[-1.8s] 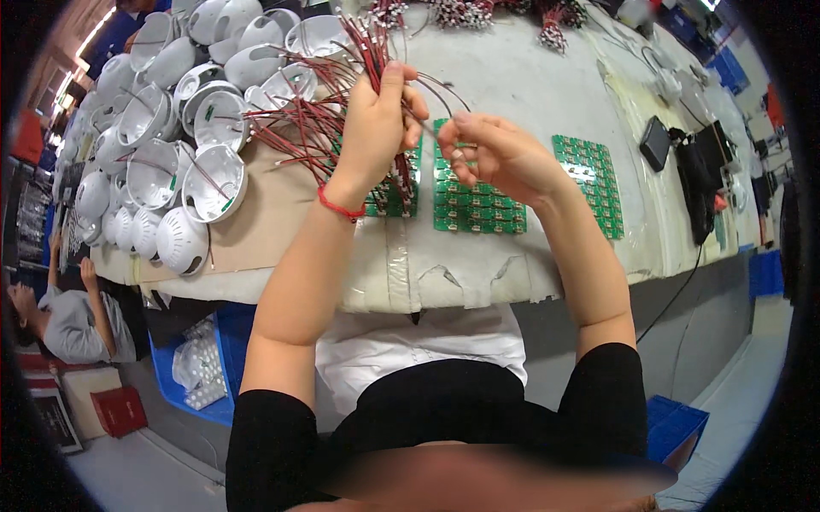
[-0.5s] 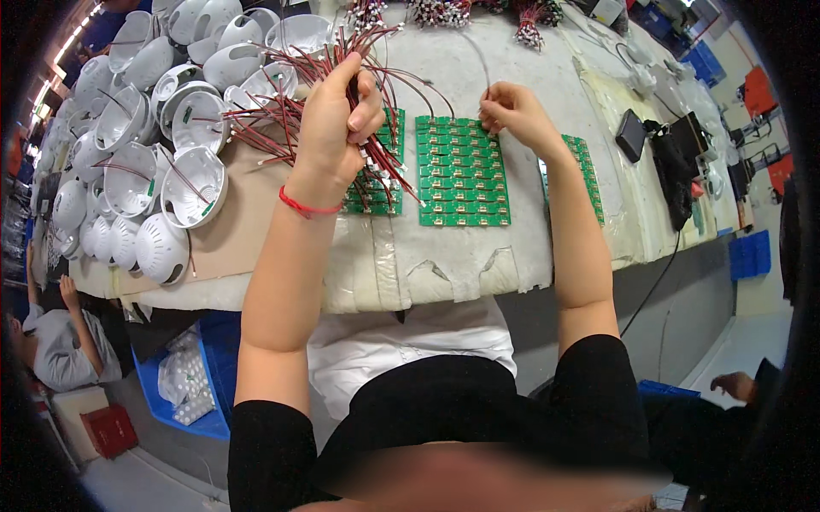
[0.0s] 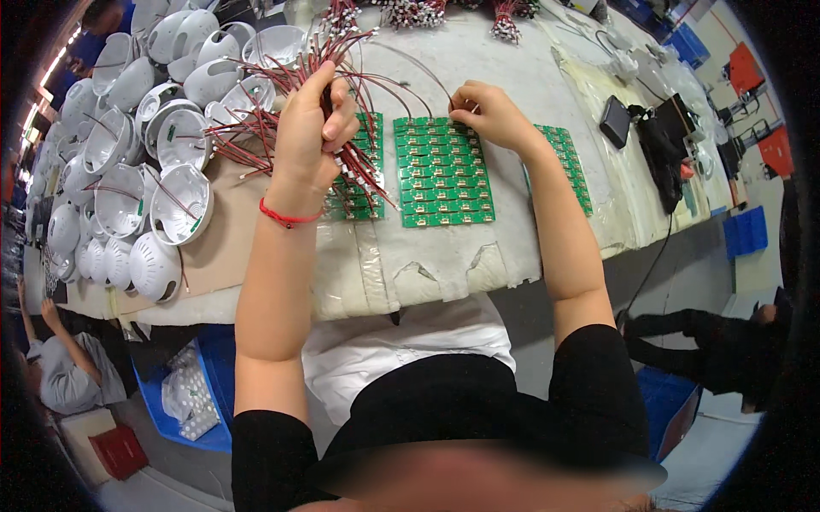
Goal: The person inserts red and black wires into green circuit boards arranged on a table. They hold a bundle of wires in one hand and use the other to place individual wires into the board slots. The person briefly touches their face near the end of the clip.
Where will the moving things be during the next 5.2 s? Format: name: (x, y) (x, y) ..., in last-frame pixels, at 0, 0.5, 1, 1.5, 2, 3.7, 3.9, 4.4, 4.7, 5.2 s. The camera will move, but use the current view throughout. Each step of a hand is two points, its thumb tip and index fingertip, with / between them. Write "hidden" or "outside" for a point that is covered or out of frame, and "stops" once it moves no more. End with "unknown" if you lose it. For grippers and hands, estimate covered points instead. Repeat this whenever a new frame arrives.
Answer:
bundle of red and black wires: (333, 115) (331, 118) (336, 129) (319, 127) (348, 107) (351, 108) (346, 111) stops
red and black wire: (420, 65) (399, 91) (402, 79) (419, 86) stops
red and black wire: hidden hidden hidden hidden (383, 134) (515, 64) (440, 63) (447, 58) (441, 64) (433, 61)
left hand: (329, 63)/(336, 95) (327, 63)/(322, 93) (342, 71)/(368, 56) (319, 80)/(340, 76) (347, 72)/(362, 70) (349, 68)/(369, 70) (341, 69)/(363, 70) (339, 68)/(362, 67) (336, 70)/(358, 71) (327, 69)/(349, 70)
right hand: (454, 113)/(457, 111) (454, 122)/(448, 118) (444, 115)/(442, 108) (367, 182)/(374, 170) (415, 157)/(417, 154) (484, 100)/(484, 100) (475, 116)/(475, 117) (474, 120)/(474, 118) (473, 124)/(474, 120) (435, 125)/(439, 128)

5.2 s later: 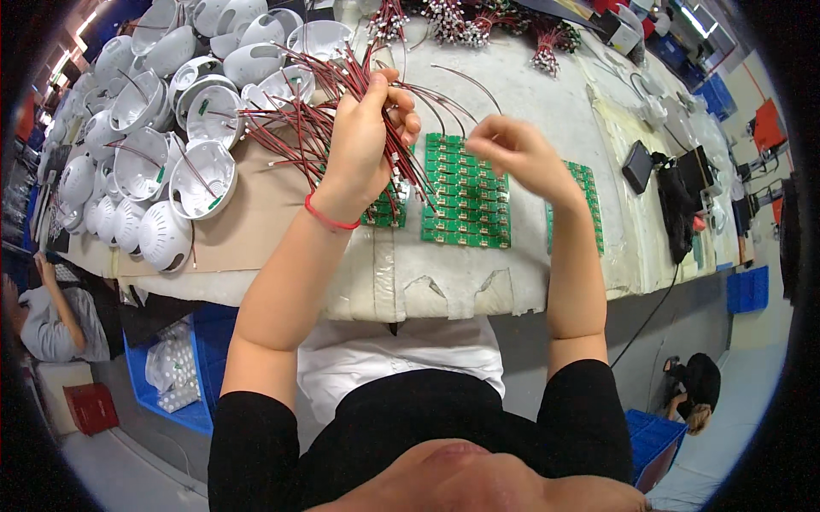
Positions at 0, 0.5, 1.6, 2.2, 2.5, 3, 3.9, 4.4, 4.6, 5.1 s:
bundle of red and black wires: (382, 115) (391, 116) (390, 80) (396, 69) (395, 70) (396, 74) (379, 111) (373, 106) (381, 111) (375, 118)
red and black wire: hidden (524, 102) hidden hidden hidden hidden (424, 90) stops
red and black wire: hidden hidden hidden hidden hidden hidden hidden (405, 145) (491, 83) (471, 89)
left hand: (376, 72)/(397, 77) (381, 69)/(410, 83) (387, 64)/(417, 75) (397, 59)/(421, 67) (398, 59)/(422, 68) (397, 61)/(423, 70) (373, 70)/(395, 75) (358, 64)/(385, 70) (365, 65)/(393, 83) (378, 72)/(391, 82)
right hand: (471, 146)/(473, 150) (541, 128)/(544, 139) (456, 138)/(457, 132) (465, 133)/(467, 129) (462, 133)/(466, 130) (464, 138)/(461, 132) (430, 194)/(438, 191) (443, 180)/(447, 183) (510, 124)/(505, 127) (474, 145)/(475, 143)

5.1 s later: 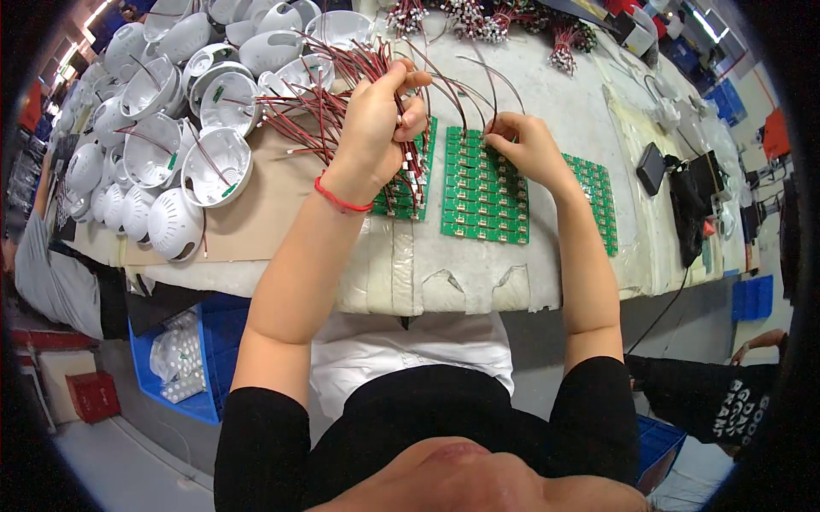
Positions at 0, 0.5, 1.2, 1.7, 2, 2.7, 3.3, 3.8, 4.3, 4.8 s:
bundle of red and black wires: (395, 109) (394, 106) (394, 107) (396, 105) (398, 108) (408, 103) (405, 103) (400, 104) (405, 108) (417, 107)
red and black wire: hidden hidden hidden hidden (420, 134) (473, 126) (516, 109) (494, 93) (478, 102) (485, 103)
left hand: (399, 63)/(412, 73) (398, 61)/(413, 65) (393, 64)/(407, 67) (392, 62)/(408, 66) (393, 63)/(411, 69) (423, 67)/(437, 80) (410, 60)/(433, 72) (409, 58)/(433, 68) (405, 64)/(427, 69) (413, 66)/(437, 72)
right hand: (491, 139)/(491, 137) (491, 142)/(491, 139) (489, 145)/(490, 141) (491, 131)/(503, 132) (445, 171)/(450, 165) (517, 155)/(518, 163) (508, 143)/(511, 143) (506, 148)/(507, 145) (505, 150)/(505, 147) (459, 158)/(461, 162)

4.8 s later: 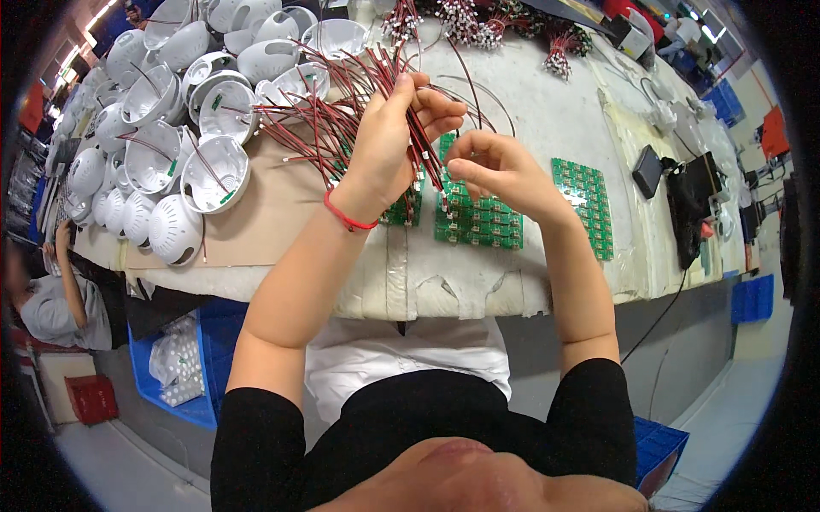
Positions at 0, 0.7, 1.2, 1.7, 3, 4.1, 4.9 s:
bundle of red and black wires: (409, 115) (411, 120) (377, 109) (383, 113) (394, 96) (410, 111) (373, 98)
red and black wire: (427, 138) (494, 77) (582, 80) (495, 100) (490, 110) hidden hidden
red and black wire: hidden hidden hidden hidden hidden (438, 126) (447, 100)
left hand: (404, 74)/(428, 80) (421, 81)/(446, 97) (370, 58)/(398, 63) (378, 62)/(402, 63) (393, 68)/(414, 75) (408, 69)/(434, 80) (364, 47)/(397, 52)
right hand: (450, 165)/(453, 169) (528, 125)/(527, 127) (565, 112)/(564, 116) (519, 156)/(522, 153) (519, 158)/(523, 153) (460, 153)/(465, 165) (464, 153)/(467, 150)

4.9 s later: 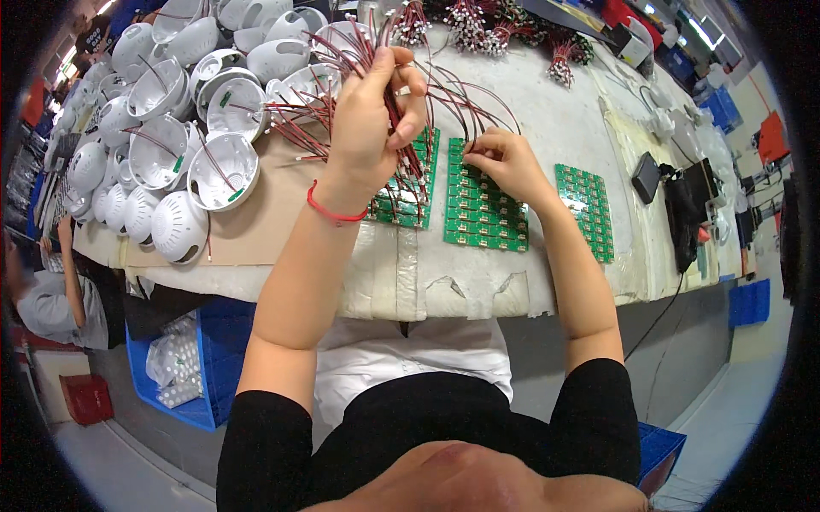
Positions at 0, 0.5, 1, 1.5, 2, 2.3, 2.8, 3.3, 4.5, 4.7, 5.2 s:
bundle of red and black wires: (389, 100) (394, 97) (430, 109) (454, 103) (454, 94) (473, 110) (442, 114) (423, 129) (424, 127) (422, 122) (418, 121)
red and black wire: (456, 105) (454, 111) hidden hidden hidden hidden hidden (462, 121) stops
red and black wire: hidden hidden hidden hidden hidden (500, 159) (473, 134) (554, 93) (476, 112) (473, 115) hidden
left hand: (383, 50)/(414, 56) (387, 54)/(416, 64) (444, 79)/(463, 104) (459, 86)/(472, 105) (464, 88)/(477, 104) (495, 97)/(502, 119) (477, 95)/(472, 115) (443, 86)/(442, 103) (442, 90)/(438, 105) (433, 86)/(449, 95) (418, 74)/(438, 82)
right hand: (471, 157)/(474, 154) (468, 161)/(469, 155) (477, 139)/(480, 144) (461, 166)/(456, 169) (482, 156)/(478, 160) (504, 155)/(502, 159) (496, 146)/(494, 154) (527, 119)/(522, 121) (484, 166)/(485, 162) (481, 164)/(482, 159) (469, 180)/(474, 188)

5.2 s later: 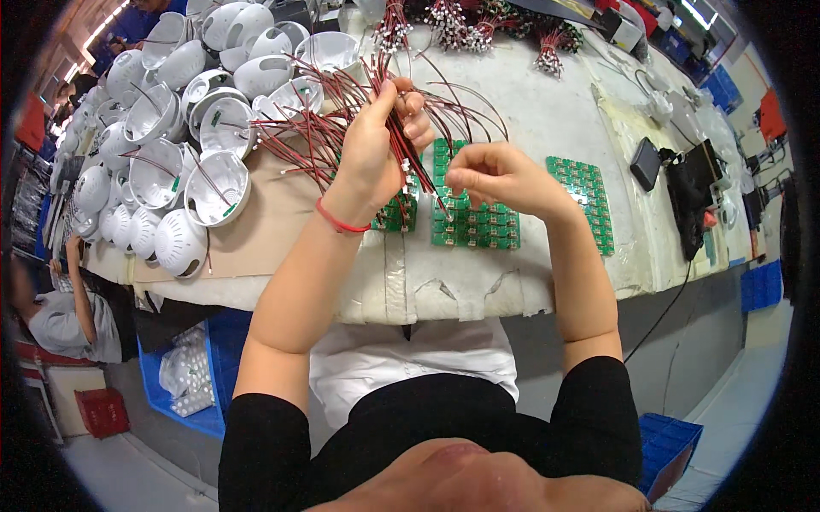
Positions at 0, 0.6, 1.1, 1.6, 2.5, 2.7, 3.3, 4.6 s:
red and black wire: hidden (413, 160) (582, 82) (483, 99) (470, 114) (468, 114) hidden hidden
red and black wire: hidden hidden hidden hidden hidden hidden (430, 136) (494, 100)
left hand: (390, 79)/(410, 85) (372, 77)/(393, 80) (390, 82)/(412, 102) (407, 90)/(411, 109) (405, 92)/(411, 108) (392, 88)/(410, 92) stops
right hand: (451, 180)/(458, 188) (448, 213)/(454, 209) (569, 107)/(564, 107) (492, 160)/(496, 159) (495, 168)/(497, 162) (495, 169)/(496, 162) (451, 163)/(459, 162) (513, 165)/(515, 163)

